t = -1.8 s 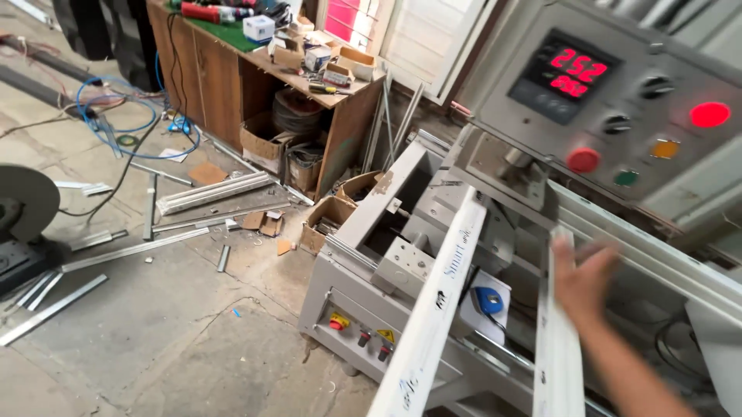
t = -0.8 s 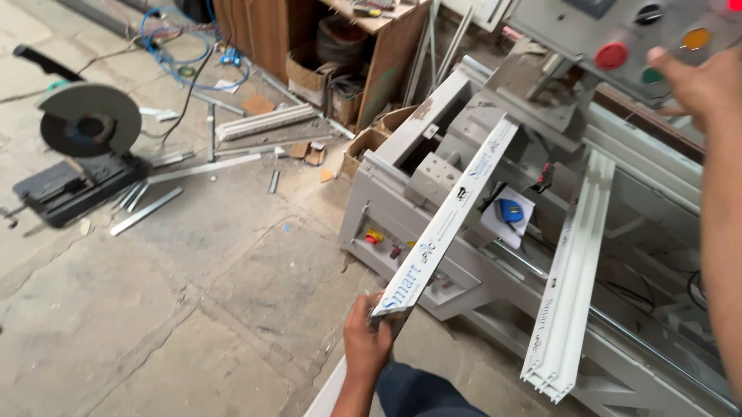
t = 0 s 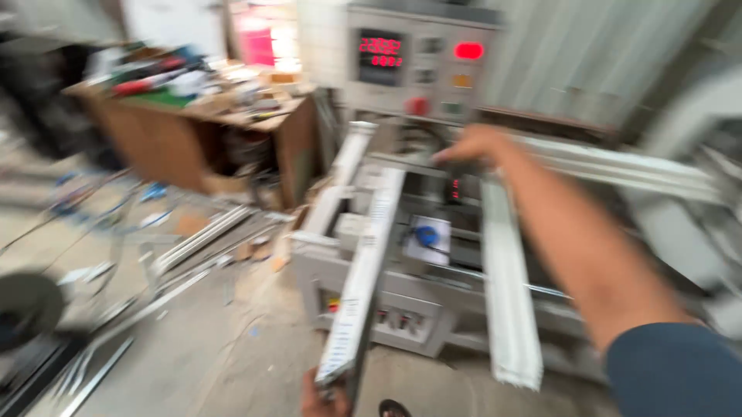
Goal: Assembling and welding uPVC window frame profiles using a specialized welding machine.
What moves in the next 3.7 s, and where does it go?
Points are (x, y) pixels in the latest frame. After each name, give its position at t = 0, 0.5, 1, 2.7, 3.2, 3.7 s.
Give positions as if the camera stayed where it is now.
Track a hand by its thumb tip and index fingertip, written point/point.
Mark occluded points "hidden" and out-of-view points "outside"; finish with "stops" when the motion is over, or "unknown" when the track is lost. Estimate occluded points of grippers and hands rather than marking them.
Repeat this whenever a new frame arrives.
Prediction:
white uPVC profile with printed film: (365, 272) (394, 222) hidden hidden hidden hidden
right hand: (440, 162)/(465, 155) outside outside unknown

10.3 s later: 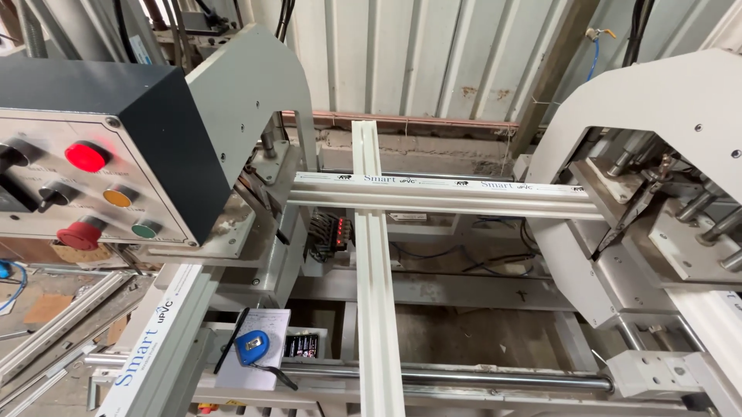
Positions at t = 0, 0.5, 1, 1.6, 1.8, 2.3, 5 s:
white grooved uPVC profile: hidden hidden (395, 306) (415, 321) (416, 320) (418, 325) (420, 334)

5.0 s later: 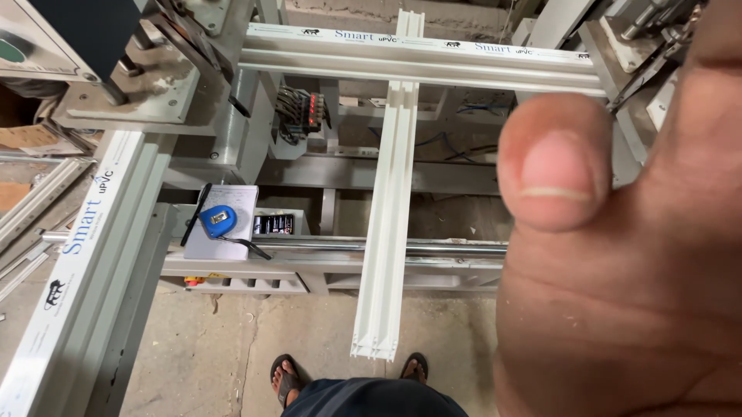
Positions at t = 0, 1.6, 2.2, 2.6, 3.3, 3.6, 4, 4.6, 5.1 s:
white grooved uPVC profile: (392, 185) (392, 185) (404, 181) (408, 183) (420, 168) (420, 167) (427, 176) (435, 176) (434, 163)

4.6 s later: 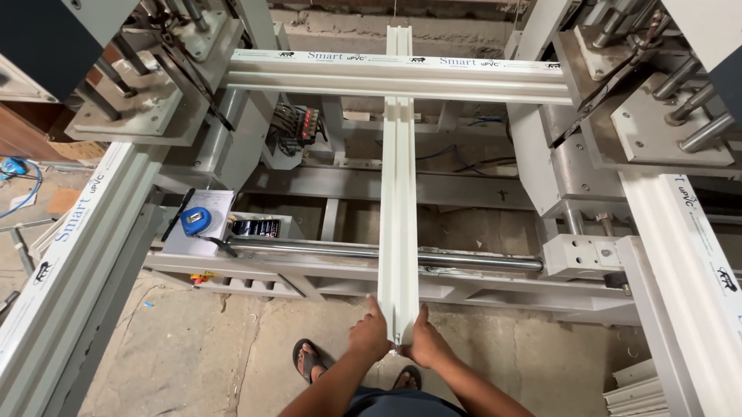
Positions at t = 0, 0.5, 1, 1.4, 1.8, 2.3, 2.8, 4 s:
white grooved uPVC profile: (399, 185) (399, 174) (379, 165) (369, 176) (350, 187) (282, 189) (264, 186) (298, 183)
left hand: (396, 343)/(367, 300) (396, 344)/(369, 293) (409, 352)/(377, 299) (412, 341)/(376, 294) (378, 328)/(360, 312) (247, 326)/(245, 323) (218, 328)/(219, 323) (198, 337)/(184, 299)
right hand: (400, 346)/(424, 308) (397, 344)/(429, 291) (419, 336)/(434, 289) (422, 339)/(434, 282) (381, 343)/(386, 306) (256, 348)/(268, 335) (226, 343)/(238, 337) (213, 343)/(251, 322)

